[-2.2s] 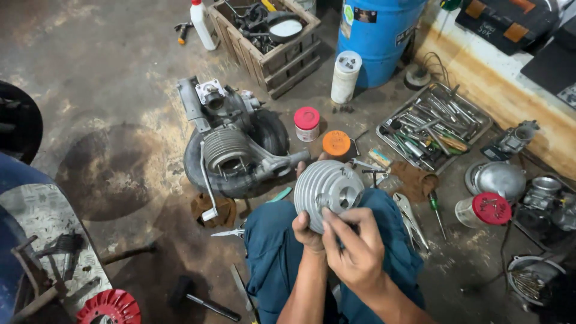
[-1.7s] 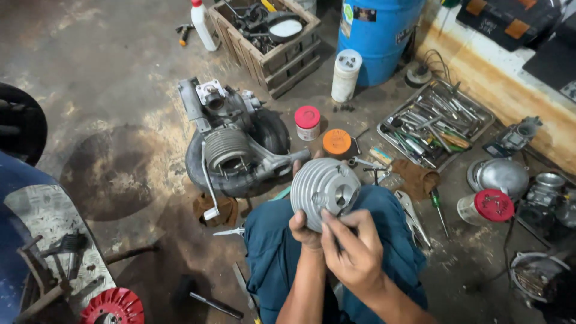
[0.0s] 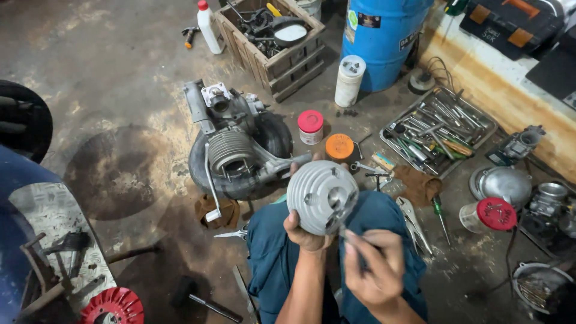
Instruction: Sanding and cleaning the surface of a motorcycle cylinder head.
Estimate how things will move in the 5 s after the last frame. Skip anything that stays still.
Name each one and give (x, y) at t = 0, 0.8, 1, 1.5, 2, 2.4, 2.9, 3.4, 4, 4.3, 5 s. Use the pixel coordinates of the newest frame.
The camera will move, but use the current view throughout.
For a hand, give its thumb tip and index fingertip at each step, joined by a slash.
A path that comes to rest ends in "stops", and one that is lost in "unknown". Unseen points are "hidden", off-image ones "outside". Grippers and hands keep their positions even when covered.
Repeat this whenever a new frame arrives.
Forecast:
finned silver cylinder head: (322, 197) (332, 211) (329, 210) (343, 208) (346, 197) (350, 210) stops
folded gray sandpaper: (346, 234) (382, 232) (385, 218) (381, 214) (401, 209) (382, 216) (374, 219) (375, 216) (376, 218) (379, 217) (385, 212)
left hand: (295, 214)/(298, 165) (297, 220)/(313, 187) (294, 212)/(314, 184) (308, 196)/(329, 181) (336, 190)/(325, 165) (357, 192)/(349, 176) (353, 187)/(346, 175) stops
right hand: (348, 242)/(349, 233) (385, 241)/(386, 232) (390, 223)/(392, 214) (385, 214)/(388, 209) (394, 210)/(400, 201) (387, 216)/(378, 217) (380, 225)/(369, 225) (380, 223)/(365, 222) (381, 232)/(366, 226) stops

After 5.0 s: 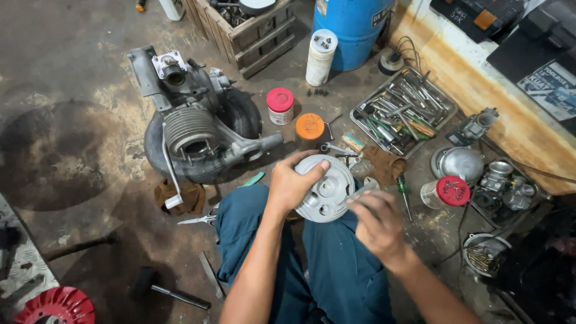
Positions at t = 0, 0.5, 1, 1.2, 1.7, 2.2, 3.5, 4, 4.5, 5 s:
finned silver cylinder head: (323, 189) (324, 190) (323, 191) (323, 192) (325, 191) (331, 195) stops
folded gray sandpaper: (359, 193) (356, 195) (351, 203) (352, 201) (380, 189) (391, 210) (356, 217) (376, 201) (362, 205) (357, 209)
left hand: (326, 167)/(316, 155) (327, 169)/(317, 156) (328, 169)/(316, 156) (328, 171)/(318, 156) (328, 177)/(324, 156) (332, 188)/(328, 158) (334, 183)/(328, 160) stops
right hand: (356, 214)/(342, 207) (358, 210)/(342, 207) (357, 214)/(342, 211) (356, 214)/(342, 213) (376, 196)/(376, 198) (377, 199)/(378, 200) (356, 207)/(361, 201) (381, 202)/(387, 192) (363, 210)/(367, 199) (357, 207)/(363, 204)

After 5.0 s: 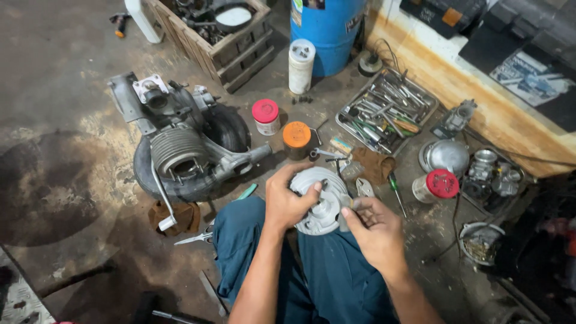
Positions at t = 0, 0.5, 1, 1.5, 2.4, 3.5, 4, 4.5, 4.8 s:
folded gray sandpaper: (346, 212) (346, 214) (344, 195) (340, 192) (339, 192) (352, 217) (347, 214) (346, 203) (344, 200)
left hand: (320, 187)/(312, 166) (321, 190)/(313, 168) (322, 191)/(315, 169) (325, 193)/(318, 170) (329, 196)/(321, 173) (324, 194)/(316, 171) stops
right hand: (345, 211)/(351, 207) (345, 209)/(350, 205) (338, 202)/(346, 198) (339, 196)/(343, 194) (341, 198)/(342, 196) (353, 217)/(353, 210) (347, 214)/(355, 212) (342, 207)/(354, 206) (343, 203)/(352, 202)

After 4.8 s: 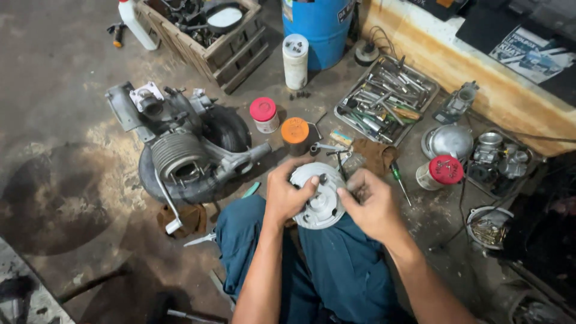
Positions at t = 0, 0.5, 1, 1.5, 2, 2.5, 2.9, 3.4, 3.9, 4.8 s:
folded gray sandpaper: (342, 193) (339, 186) (374, 160) (358, 182) (361, 186) (366, 175) (369, 173) (369, 172) (364, 170) (352, 153)
left hand: (318, 183)/(312, 163) (320, 183)/(315, 164) (317, 187)/(315, 165) (306, 190)/(312, 166) (300, 190)/(310, 166) (294, 168)/(308, 162) (302, 178)/(312, 164) (320, 198)/(313, 164) (309, 183)/(311, 168) (299, 170)/(287, 185)
right hand: (341, 195)/(350, 193) (339, 190)/(346, 188) (367, 162)/(378, 156) (366, 180)/(364, 172) (364, 191)/(365, 180) (369, 176)/(370, 169) (374, 171)/(374, 164) (372, 169)/(373, 162) (368, 169)/(369, 163) (355, 150)/(353, 143)

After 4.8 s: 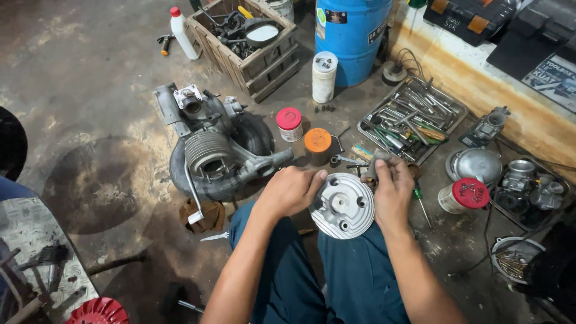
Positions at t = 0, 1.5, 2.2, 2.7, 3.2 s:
finned silver cylinder head: (342, 205) (330, 204) (332, 205) stops
folded gray sandpaper: (378, 163) (325, 151) (333, 152) stops
left hand: (324, 173)/(311, 187) (306, 197)/(302, 183) (296, 183)/(302, 170) (330, 243)/(320, 204) (329, 234)/(318, 212)
right hand: (381, 160)/(380, 154) (328, 154)/(321, 143) (342, 155)/(335, 144) (344, 160)/(336, 143) (346, 165)/(338, 147)

